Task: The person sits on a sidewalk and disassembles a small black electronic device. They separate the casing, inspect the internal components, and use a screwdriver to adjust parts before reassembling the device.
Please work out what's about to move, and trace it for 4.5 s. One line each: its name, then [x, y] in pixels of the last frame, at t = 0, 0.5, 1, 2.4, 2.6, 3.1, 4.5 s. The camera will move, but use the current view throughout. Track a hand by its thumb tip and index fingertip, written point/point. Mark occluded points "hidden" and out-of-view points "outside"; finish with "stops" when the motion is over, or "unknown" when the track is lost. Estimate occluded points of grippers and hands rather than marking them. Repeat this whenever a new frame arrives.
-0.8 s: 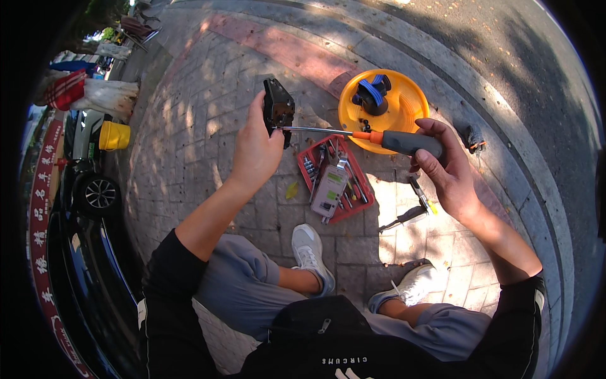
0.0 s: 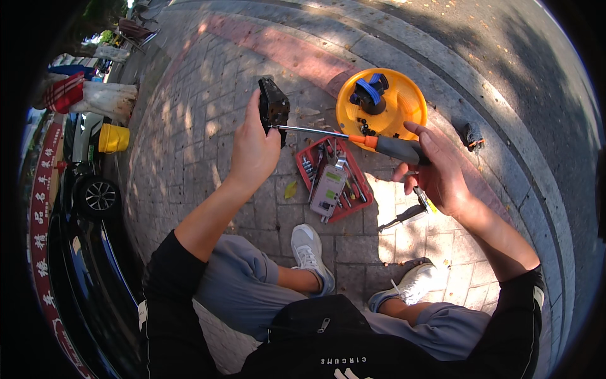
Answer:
black electronic device: [274, 107] [278, 111] [276, 106] [273, 100] [272, 101] [277, 101] [289, 102]
screwdriver with gray and orange handle: [364, 140] [365, 145] [365, 144] [362, 142] [359, 150] [362, 152] [361, 176]
left hand: [271, 127]/[255, 89] [275, 132]/[260, 93] [275, 130]/[247, 87] [271, 128]/[239, 82] [270, 130]/[240, 83] [273, 131]/[244, 83] [280, 131]/[259, 76]
right hand: [419, 137]/[403, 135] [412, 140]/[398, 141] [427, 131]/[403, 130] [429, 134]/[408, 136] [410, 149]/[387, 152] [416, 156]/[405, 140] [382, 195]/[375, 193]

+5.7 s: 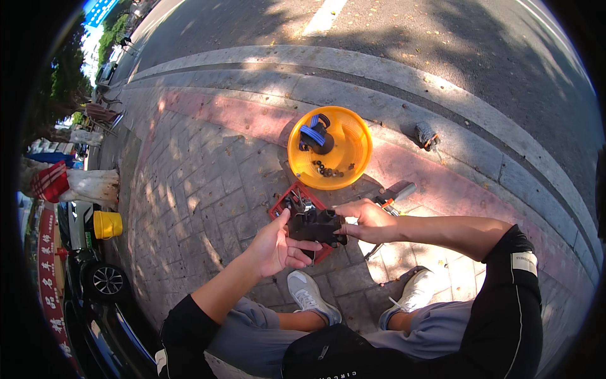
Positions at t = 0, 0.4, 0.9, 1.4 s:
black electronic device: [316, 226] [399, 187] [426, 186] [424, 188]
left hand: [289, 219]/[309, 232] [305, 247]/[288, 230] [314, 242]/[289, 227] [315, 244]/[297, 231]
right hand: [339, 232]/[327, 220] [407, 190]/[402, 187] [440, 189]/[442, 180] [424, 239]/[422, 234]

